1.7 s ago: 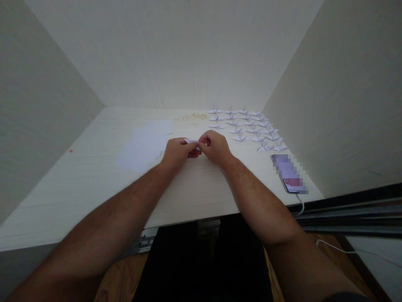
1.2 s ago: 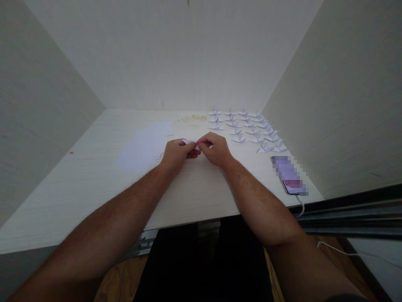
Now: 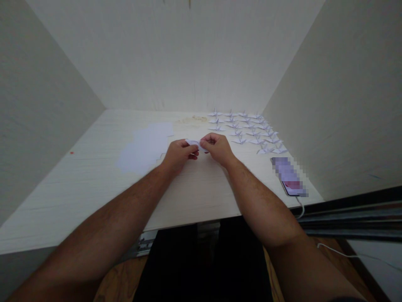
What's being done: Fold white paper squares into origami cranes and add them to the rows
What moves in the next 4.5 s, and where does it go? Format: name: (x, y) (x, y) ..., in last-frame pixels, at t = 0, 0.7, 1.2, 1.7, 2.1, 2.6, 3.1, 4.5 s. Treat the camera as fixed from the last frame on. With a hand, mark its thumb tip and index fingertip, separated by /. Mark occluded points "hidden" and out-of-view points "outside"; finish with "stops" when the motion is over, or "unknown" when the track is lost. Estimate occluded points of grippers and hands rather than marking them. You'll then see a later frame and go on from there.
left hand: (200, 147)/(198, 148) (200, 146)/(196, 149) (198, 145)/(195, 148) (198, 143)/(194, 147) (198, 144)/(194, 147) (198, 144)/(195, 147) (199, 144)/(195, 147) (186, 132)/(195, 144)

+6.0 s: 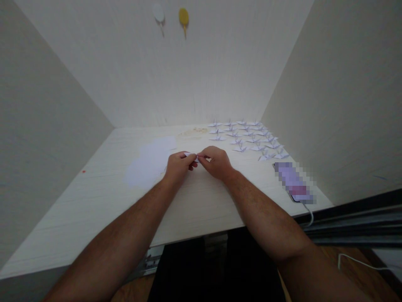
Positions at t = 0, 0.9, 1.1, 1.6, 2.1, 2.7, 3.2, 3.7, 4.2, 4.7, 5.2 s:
right hand: (199, 157)/(198, 160) (198, 155)/(201, 154) (200, 153)/(202, 154) (200, 154)/(201, 154) (199, 155)/(201, 155) (199, 155)/(201, 157) (199, 157)/(200, 159) (201, 155)/(202, 158) (201, 155)/(203, 157) stops

